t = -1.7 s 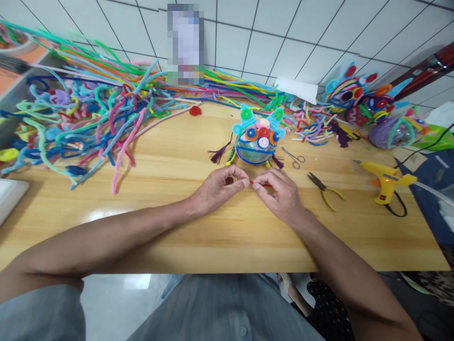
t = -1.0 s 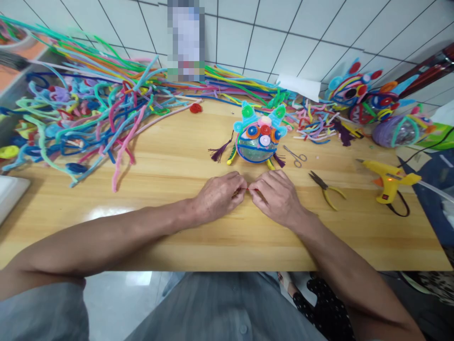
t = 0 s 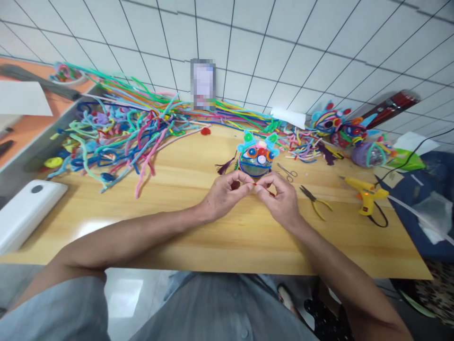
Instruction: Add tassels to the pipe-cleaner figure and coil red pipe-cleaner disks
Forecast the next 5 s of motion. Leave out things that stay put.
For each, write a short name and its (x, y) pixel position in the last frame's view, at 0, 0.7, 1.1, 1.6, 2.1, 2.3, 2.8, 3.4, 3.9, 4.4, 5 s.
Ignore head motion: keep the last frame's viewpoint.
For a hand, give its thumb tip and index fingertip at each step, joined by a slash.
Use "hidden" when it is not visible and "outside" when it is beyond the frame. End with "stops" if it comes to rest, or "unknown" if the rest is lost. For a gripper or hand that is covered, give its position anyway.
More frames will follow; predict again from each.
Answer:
short red pipe cleaner: (255, 184) (289, 144) (292, 138) (290, 159) (282, 161) (281, 139) (279, 151) (281, 134) (270, 145) (284, 162) (281, 157)
left hand: (253, 184)/(250, 188) (288, 139)/(279, 146) (304, 124)/(281, 142) (273, 150)/(269, 157) (291, 126)/(275, 140) (290, 126)/(276, 139) (263, 142)/(263, 148) (284, 120)/(273, 133) (260, 143)/(262, 148) (297, 122)/(275, 138) (275, 139)/(267, 144)
right hand: (258, 185)/(258, 189) (293, 142)/(291, 150) (295, 139)/(294, 148) (281, 152)/(282, 163) (280, 142)/(279, 148) (279, 143)/(281, 152) (271, 146)/(271, 152) (281, 140)/(281, 146) (271, 148)/(270, 153) (274, 141)/(276, 145) (271, 146)/(271, 151)

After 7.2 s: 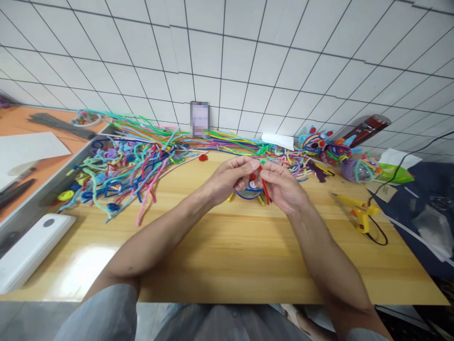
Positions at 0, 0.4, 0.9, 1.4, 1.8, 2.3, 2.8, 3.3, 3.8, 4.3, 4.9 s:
short red pipe cleaner: (265, 187) (263, 190) (267, 188) (255, 186) (264, 189) (259, 186) (264, 188) (262, 185) (255, 185) (264, 185) (261, 176)
left hand: (265, 162)/(257, 172) (266, 170)/(255, 174) (265, 170)/(256, 172) (266, 161)/(254, 174) (268, 175)/(256, 175) (264, 162)/(255, 173) (273, 169)/(256, 175) (265, 161)/(255, 171) (267, 165)/(254, 174) (272, 167)/(256, 171) (271, 167)/(259, 172)

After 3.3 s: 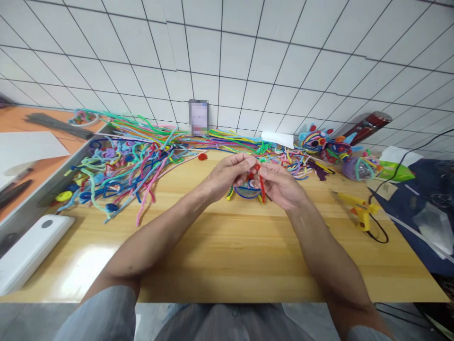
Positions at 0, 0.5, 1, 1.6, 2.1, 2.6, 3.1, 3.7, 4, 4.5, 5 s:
short red pipe cleaner: (262, 184) (255, 184) (264, 183) (261, 174) (260, 174) (259, 171) (259, 174) (260, 170) (258, 175) stops
left hand: (265, 159)/(254, 169) (266, 162)/(254, 172) (272, 165)/(256, 170) (271, 165)/(259, 171) (268, 167)/(257, 173) (264, 170)/(257, 173) (267, 166)/(254, 172) (259, 168)/(256, 174) (266, 165)/(257, 173) (259, 170)/(257, 175) (264, 165)/(256, 173)

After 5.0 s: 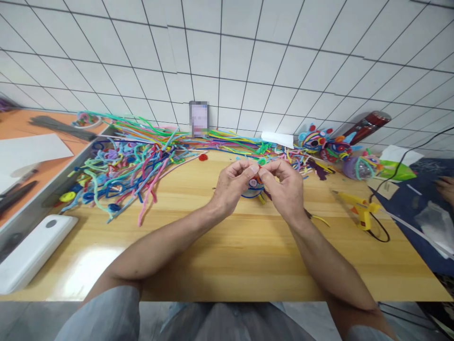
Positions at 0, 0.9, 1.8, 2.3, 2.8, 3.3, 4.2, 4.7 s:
left hand: (264, 164)/(256, 172) (264, 165)/(256, 170) (265, 165)/(255, 170) (265, 171)/(259, 169) (264, 165)/(254, 171) (259, 170)/(257, 174) (262, 168)/(255, 173) (269, 176)/(262, 179)
right hand: (262, 170)/(262, 175) (263, 170)/(262, 177) (261, 170)/(261, 175) (263, 173)/(263, 177) (261, 171)/(260, 176) (262, 174)/(264, 179) (262, 171)/(263, 178) (267, 178)/(268, 183)

